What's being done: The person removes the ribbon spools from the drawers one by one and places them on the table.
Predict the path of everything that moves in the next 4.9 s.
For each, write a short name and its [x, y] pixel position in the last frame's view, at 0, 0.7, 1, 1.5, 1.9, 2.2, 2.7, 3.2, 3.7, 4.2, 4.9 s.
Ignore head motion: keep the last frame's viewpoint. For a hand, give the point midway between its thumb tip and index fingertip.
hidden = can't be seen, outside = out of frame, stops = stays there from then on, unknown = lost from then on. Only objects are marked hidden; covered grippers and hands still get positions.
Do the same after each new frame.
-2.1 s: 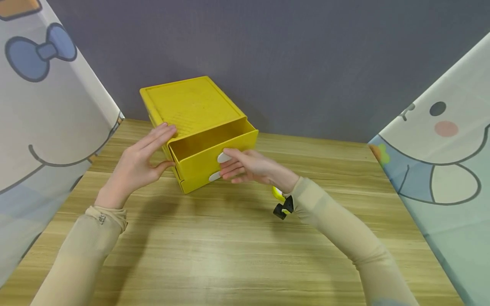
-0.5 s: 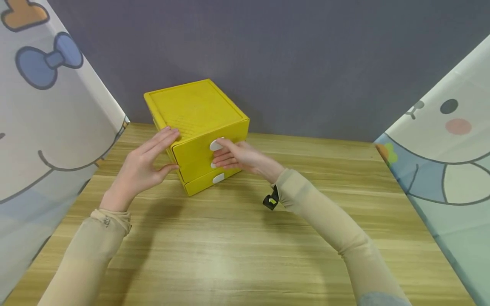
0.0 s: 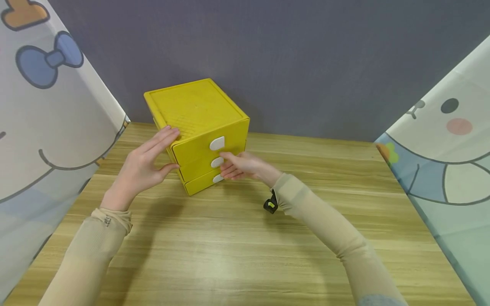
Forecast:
yellow middle drawer with white handle: [212, 163] [212, 164] [214, 167] [219, 175] [222, 179] [225, 184] [228, 188] stops
right hand: [217, 164] [213, 165] [214, 168] [222, 179] [227, 187] [231, 194] [237, 205] [241, 211] [250, 204] [236, 185] [213, 180]

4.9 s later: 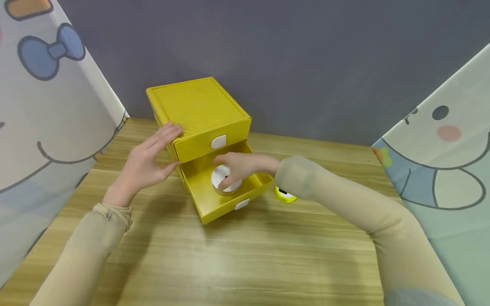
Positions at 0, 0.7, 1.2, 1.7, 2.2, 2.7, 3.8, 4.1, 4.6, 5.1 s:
white ribbon spool: [226, 178] [223, 180] [223, 178] [250, 162] [301, 168] [316, 186] [314, 193] stops
right hand: [213, 178] [213, 186] [213, 183] [242, 164] [296, 168] [311, 186] [310, 194] [307, 191] [267, 211] [238, 210]

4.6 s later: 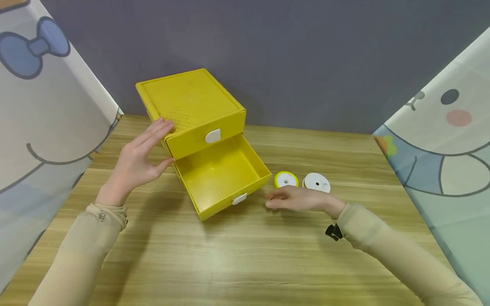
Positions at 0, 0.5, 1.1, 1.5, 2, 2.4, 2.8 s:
yellow middle drawer with white handle: [227, 184] [226, 184] [222, 177] [218, 170] [212, 164] [211, 161] [209, 158]
right hand: [266, 205] [236, 206] [229, 188] [218, 174] [212, 165] [210, 160] [208, 159]

